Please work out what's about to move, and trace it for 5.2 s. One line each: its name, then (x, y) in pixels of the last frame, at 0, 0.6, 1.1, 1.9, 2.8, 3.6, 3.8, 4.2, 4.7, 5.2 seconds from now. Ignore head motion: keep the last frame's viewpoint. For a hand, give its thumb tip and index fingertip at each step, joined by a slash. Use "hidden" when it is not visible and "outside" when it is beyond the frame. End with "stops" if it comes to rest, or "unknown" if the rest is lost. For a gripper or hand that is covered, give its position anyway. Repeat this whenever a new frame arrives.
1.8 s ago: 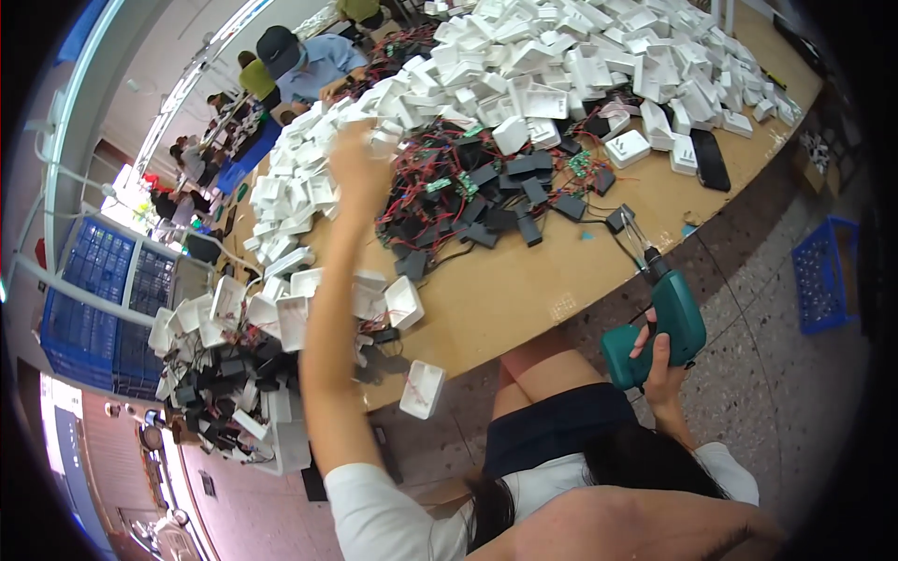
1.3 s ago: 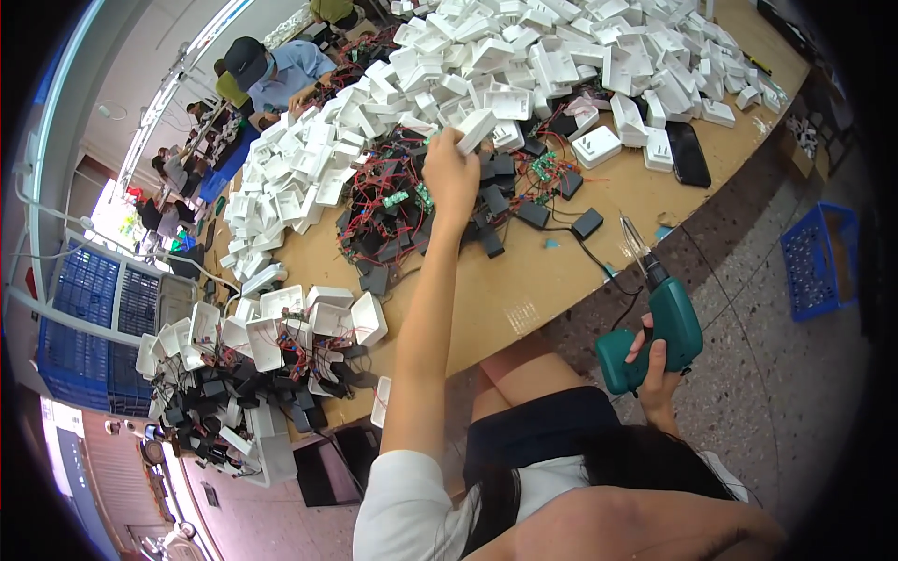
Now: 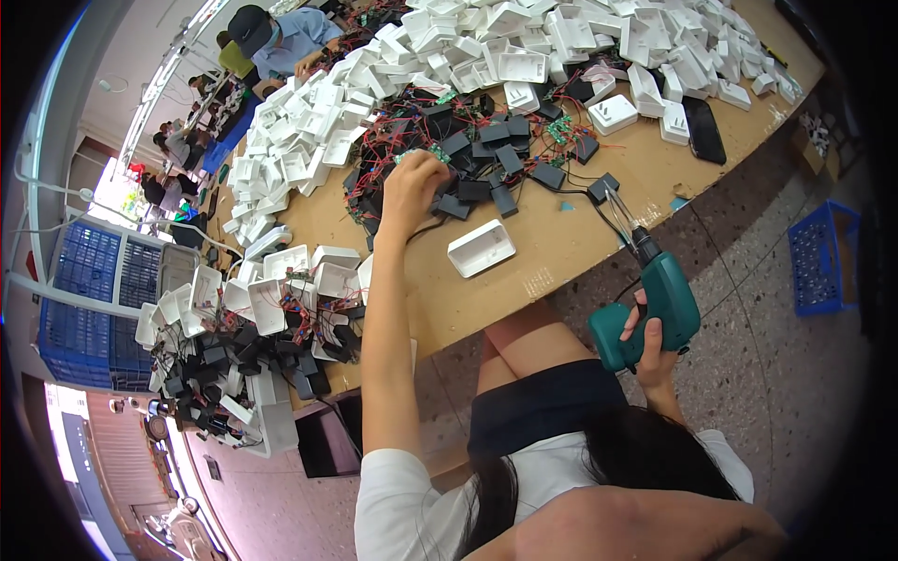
green cordless soldering gun: (668, 297) (637, 309) (544, 290) (507, 267) (497, 276) (504, 292) (525, 302) (525, 314) (529, 318) (541, 335)
white plastic casing: (481, 248) (481, 248) (461, 237) (459, 234) (461, 239) (466, 242) (469, 243) (472, 246) stops
black module with wired circuit board: hidden (374, 311) (422, 310) (412, 297) (405, 303) (403, 311) (403, 314) (408, 326) hidden hidden
left hand: (441, 173)/(441, 170) (434, 246)/(431, 244) (467, 245)/(459, 244) (450, 237)/(446, 235) (443, 242)/(439, 241) (440, 248)/(436, 249) (440, 252)/(437, 253) (446, 262)/(442, 262) (415, 290)/(408, 283) (436, 327)/(440, 316)
right hand: (650, 319)/(637, 297) (618, 331)/(615, 310) (532, 311)/(541, 292) (496, 284)/(505, 267) (488, 292)/(495, 281) (489, 310)/(498, 297) (505, 322)/(514, 312) (512, 330)/(521, 318) (510, 338)/(518, 325) (523, 356)/(532, 340)

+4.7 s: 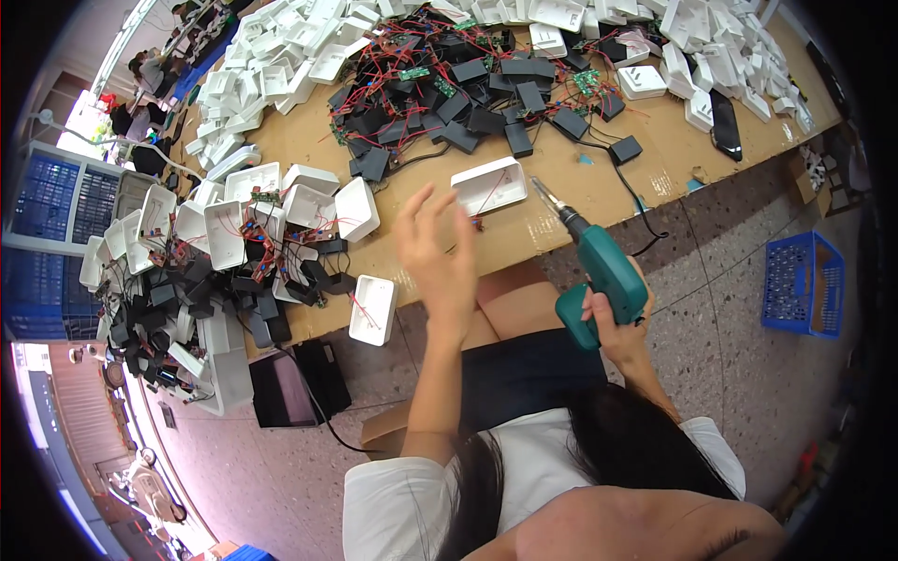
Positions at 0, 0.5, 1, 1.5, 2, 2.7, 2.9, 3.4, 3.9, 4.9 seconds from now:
green cordless soldering gun: (610, 272) (622, 295) (652, 303) (658, 302) (652, 283) (634, 266) (609, 257) (563, 244) (544, 247) (514, 253)
black module with wired circuit board: hidden hidden hidden hidden hidden (460, 254) (456, 252) (429, 252) (417, 255) (404, 263)
left hand: (466, 213)/(458, 201) (480, 269)/(493, 255) (503, 259)/(503, 243) (531, 273)/(532, 265) (523, 220)/(521, 215) (522, 180)/(517, 179) (518, 181)/(513, 182) (488, 183)/(482, 184) (475, 186)/(470, 190) (458, 196)/(452, 202)
right hand: (584, 294)/(593, 279) (600, 320)/(607, 300) (634, 325)/(637, 303) (641, 324)/(642, 301) (634, 303)/(632, 291) (613, 287)/(612, 274) (594, 275)/(599, 259) (545, 264)/(557, 251) (524, 265)/(536, 252) (494, 273)/(509, 265)

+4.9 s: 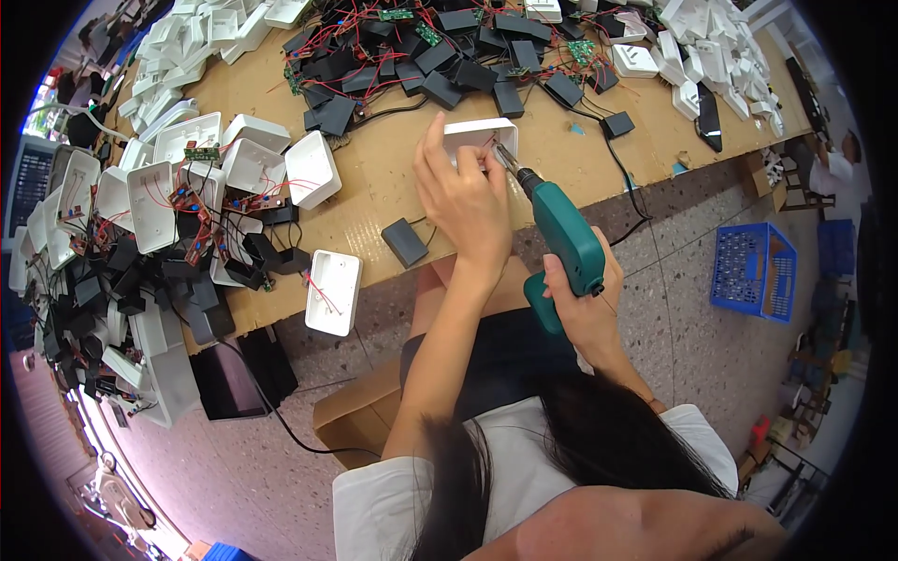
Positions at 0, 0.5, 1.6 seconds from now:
green cordless soldering gun: (567, 234) (554, 237) (658, 299)
white plastic casing: (480, 144) (468, 147) (494, 164)
black module with wired circuit board: (404, 243) (394, 244) (408, 271)
left hand: (485, 154)/(478, 161) (472, 155)/(463, 166) (499, 174)/(489, 182)
right hand: (541, 260)/(557, 249) (527, 260)/(543, 253) (627, 325)/(623, 298)

